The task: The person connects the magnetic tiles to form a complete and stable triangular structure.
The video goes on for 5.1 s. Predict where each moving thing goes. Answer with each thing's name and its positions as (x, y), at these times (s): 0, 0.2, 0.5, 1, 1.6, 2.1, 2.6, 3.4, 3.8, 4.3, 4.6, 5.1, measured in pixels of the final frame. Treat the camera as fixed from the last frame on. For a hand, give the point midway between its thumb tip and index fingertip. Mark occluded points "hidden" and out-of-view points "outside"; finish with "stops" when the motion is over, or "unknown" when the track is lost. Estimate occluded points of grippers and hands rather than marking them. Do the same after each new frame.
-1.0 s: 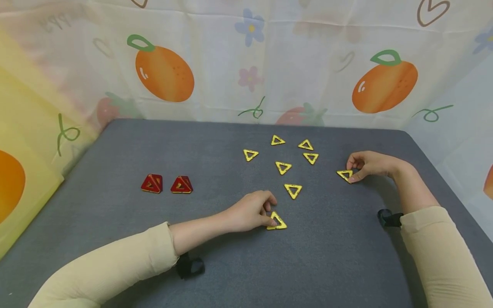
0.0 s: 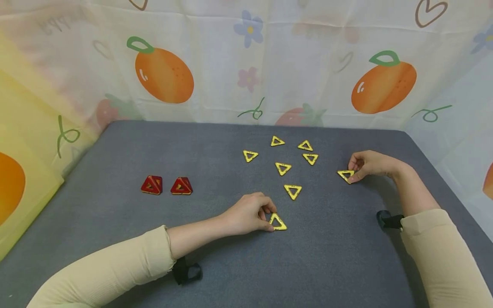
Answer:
yellow and red triangular magnetic tile: (346, 175) (346, 176) (336, 174) (305, 192) (289, 213) (286, 215) (283, 217) stops
left hand: (270, 221) (270, 221) (271, 221) (270, 221) (270, 222) (270, 223) (269, 223) (268, 222) (267, 221) (253, 180) (249, 157) (246, 150)
right hand: (343, 175) (342, 175) (330, 171) (302, 189) (286, 209) (282, 213) (278, 219) (277, 223) stops

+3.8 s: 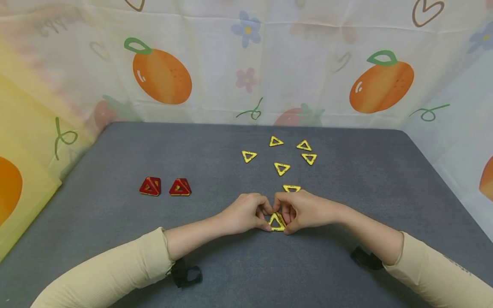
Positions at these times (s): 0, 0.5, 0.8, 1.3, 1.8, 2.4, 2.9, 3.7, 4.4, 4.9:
yellow and red triangular magnetic tile: (249, 157) (249, 157) (249, 157) (249, 155) (249, 155) (249, 155) (252, 155) (262, 202) (268, 215) (270, 216)
left hand: (266, 221) (252, 180) (248, 157) (245, 151) (245, 155) (245, 155) (250, 153) (260, 200) (264, 217) (266, 218)

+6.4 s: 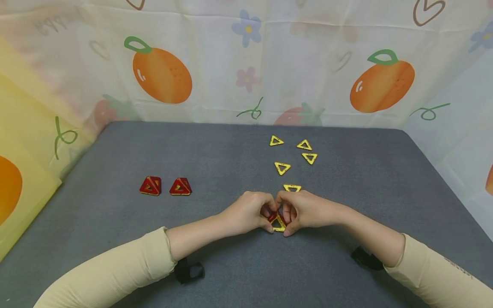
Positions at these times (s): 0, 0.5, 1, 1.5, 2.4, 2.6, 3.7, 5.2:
yellow and red triangular magnetic tile: (282, 168) (282, 168) (282, 168) (282, 168) (282, 167) (282, 168) (274, 166) (278, 218)
left hand: (270, 222) (268, 223) (262, 204) (269, 166) (279, 166) (278, 167) (272, 164) (274, 218)

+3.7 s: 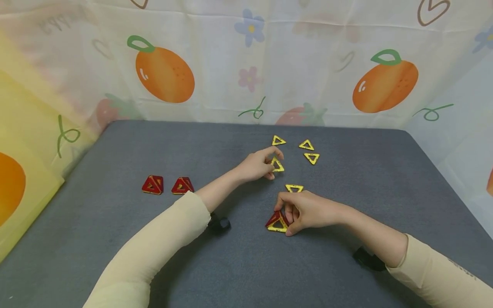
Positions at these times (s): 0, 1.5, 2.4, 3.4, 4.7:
yellow and red triangular magnetic tile: (277, 166) (281, 218) (281, 224) stops
left hand: (274, 164) (277, 218) (272, 225) stops

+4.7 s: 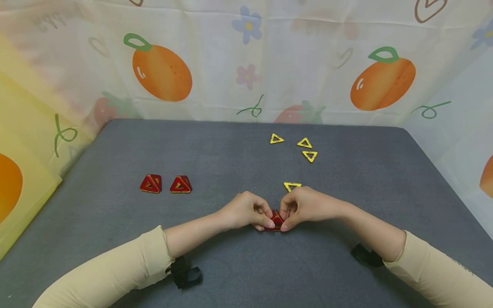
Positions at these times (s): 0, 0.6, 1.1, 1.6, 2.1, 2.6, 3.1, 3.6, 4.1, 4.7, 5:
yellow and red triangular magnetic tile: (275, 227) (268, 218) (248, 201) (225, 187) (210, 185) stops
yellow and red triangular magnetic tile: (280, 218) (272, 211) (251, 194) (229, 179) (213, 178) stops
yellow and red triangular magnetic tile: (273, 216) (267, 209) (246, 192) (224, 178) (208, 177) (206, 178) stops
yellow and red triangular magnetic tile: (276, 222) (268, 214) (247, 197) (225, 183) (210, 180) stops
left hand: (268, 222) (260, 216) (242, 198) (219, 182) (204, 180) (202, 181) (202, 181) (202, 178) (221, 166) (259, 181) (278, 184)
right hand: (279, 225) (270, 218) (250, 201) (228, 185) (213, 182) (210, 182) (210, 183) (210, 182) (222, 169) (278, 144) (300, 141)

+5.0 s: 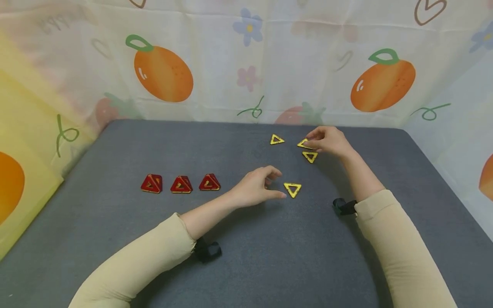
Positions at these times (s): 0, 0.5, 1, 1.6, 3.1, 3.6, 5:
yellow and red triangular magnetic tile: (310, 157) (310, 157) (310, 156) (310, 156) (303, 189) (286, 227) (271, 238)
left hand: (278, 184) (290, 188) stops
right hand: (300, 142) (306, 152) (305, 156) (305, 157) (299, 184) (282, 222) (267, 236)

